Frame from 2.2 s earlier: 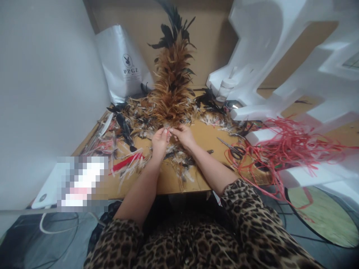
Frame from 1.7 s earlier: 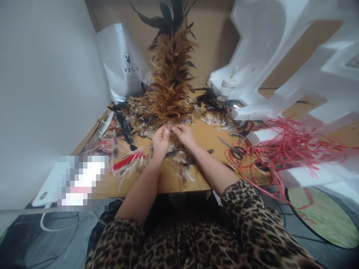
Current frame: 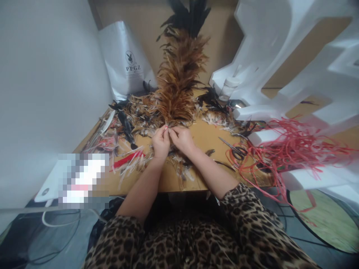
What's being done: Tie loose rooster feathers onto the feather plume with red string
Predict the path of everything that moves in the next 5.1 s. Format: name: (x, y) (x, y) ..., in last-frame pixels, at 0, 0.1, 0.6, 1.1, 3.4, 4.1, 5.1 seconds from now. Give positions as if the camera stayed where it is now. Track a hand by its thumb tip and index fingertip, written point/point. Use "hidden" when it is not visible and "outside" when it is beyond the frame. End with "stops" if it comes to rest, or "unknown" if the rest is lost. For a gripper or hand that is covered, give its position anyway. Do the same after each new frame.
brown and black feather plume: (181, 69) (186, 68) (191, 68) (178, 67) (162, 69) (165, 70) (170, 69)
short red string: (167, 129) (168, 129) (174, 129) (172, 128) (175, 130) hidden hidden
small pale rooster feather: hidden hidden hidden hidden (232, 113) (168, 128) (169, 129)
right hand: (170, 130)/(168, 134) (169, 129)/(168, 134) (174, 126)/(176, 130) (172, 128)/(171, 130) (231, 113)/(230, 118) (171, 125)/(171, 126) (169, 126)/(174, 128)

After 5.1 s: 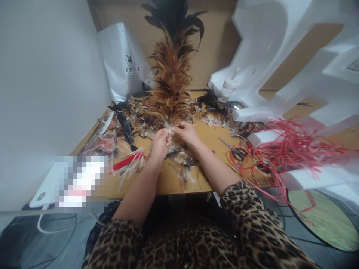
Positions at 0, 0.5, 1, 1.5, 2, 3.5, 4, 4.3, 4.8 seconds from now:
brown and black feather plume: (171, 71) (165, 71) (167, 71) (187, 74) (199, 73) (200, 76) (196, 76) (194, 79) (202, 81)
short red string: hidden (173, 131) (175, 129) hidden hidden (166, 127) (165, 130) stops
left hand: (170, 129)/(169, 131) (167, 128)/(165, 129) (168, 129)/(166, 130) (169, 132)/(170, 132) (167, 131)/(170, 134) (168, 131)/(169, 140) (166, 131)/(169, 137) (166, 131)/(169, 136) (168, 131)/(168, 132)
right hand: (170, 128)/(175, 129) (176, 130)/(176, 134) (180, 128)/(179, 129) (165, 130)/(164, 133) (163, 129)/(163, 131) (168, 127)/(168, 131) (166, 129)/(167, 131) (165, 132)/(165, 134) (165, 130)/(164, 132)

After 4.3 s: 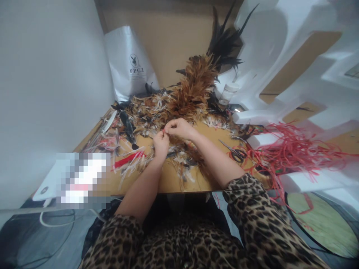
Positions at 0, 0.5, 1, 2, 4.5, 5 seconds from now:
brown and black feather plume: (196, 81) (204, 84) (209, 86) (202, 80) (194, 100) (191, 113)
short red string: (165, 131) (165, 130) (166, 129) (167, 130) (175, 128) (176, 131)
left hand: (167, 131)/(170, 136) (170, 131)/(169, 132) (172, 132)/(172, 136) (169, 131)/(172, 136) (175, 134)/(176, 132) (179, 136)/(177, 134)
right hand: (167, 131)/(166, 133) (166, 130)/(166, 132) (167, 128)/(167, 131) (167, 127)/(168, 129) (175, 128)/(176, 131) (177, 132)/(180, 135)

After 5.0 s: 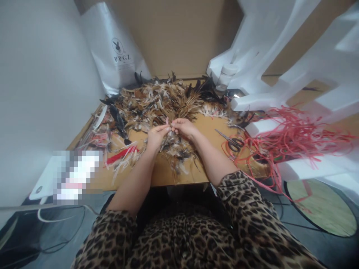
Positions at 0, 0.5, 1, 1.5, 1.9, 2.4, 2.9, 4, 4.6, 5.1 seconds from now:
short red string: (168, 123) (170, 125) (170, 126) (170, 129) (170, 129) (171, 132) (171, 133) (169, 133) stops
left hand: (170, 128)/(169, 126) (172, 130)/(171, 127) (171, 130)/(169, 131) (169, 129)/(167, 130) (171, 132)/(168, 130) (169, 131)/(174, 129) (169, 131)/(174, 128) (166, 133)/(168, 133) stops
right hand: (169, 124)/(172, 126) (169, 125)/(170, 124) (172, 128)/(170, 124) (171, 129)/(171, 129) stops

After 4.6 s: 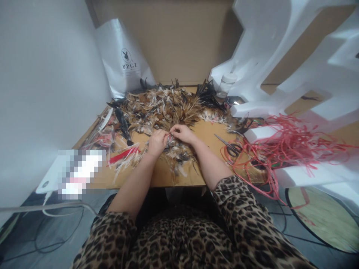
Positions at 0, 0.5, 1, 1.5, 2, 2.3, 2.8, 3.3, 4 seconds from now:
brown and black feather plume: (187, 107) (186, 108) (186, 108) (183, 108) (181, 111) (181, 110) (178, 111) (178, 111) (182, 111)
left hand: (168, 135)/(168, 136) (169, 135)/(169, 136) (168, 136)/(168, 137) (163, 138)/(162, 140) (166, 134)/(163, 136) (164, 131)/(163, 134) (162, 129)/(159, 134) (161, 129)/(158, 134) (169, 138)/(165, 142)
right hand: (172, 134)/(170, 133) (172, 134)/(170, 135) (171, 135)/(170, 136) (175, 138)/(175, 140) (171, 134)/(176, 137) (172, 131)/(176, 133) (167, 134)/(172, 138) (168, 134)/(173, 139) (173, 129)/(177, 132)

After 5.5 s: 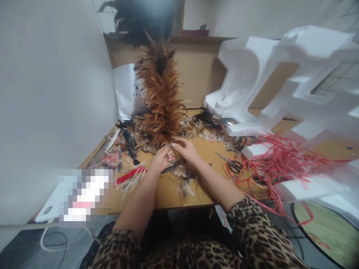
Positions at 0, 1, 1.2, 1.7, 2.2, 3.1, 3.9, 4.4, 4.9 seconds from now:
brown and black feather plume: (159, 81) (161, 89) (171, 82) (168, 85) (156, 84) (159, 85) (149, 89) (141, 88) (159, 88)
black-handled scissors: (230, 163) (230, 163) (230, 163) (230, 163) (231, 163) (234, 149) (179, 143) (177, 145) (176, 140)
right hand: (172, 145)/(172, 143) (171, 147)/(172, 147) (170, 147)/(170, 146) (203, 157)/(203, 154) (236, 168)/(235, 165) (234, 155)/(228, 152) (175, 148)/(176, 139) (180, 152)/(178, 141) (180, 148)/(180, 135)

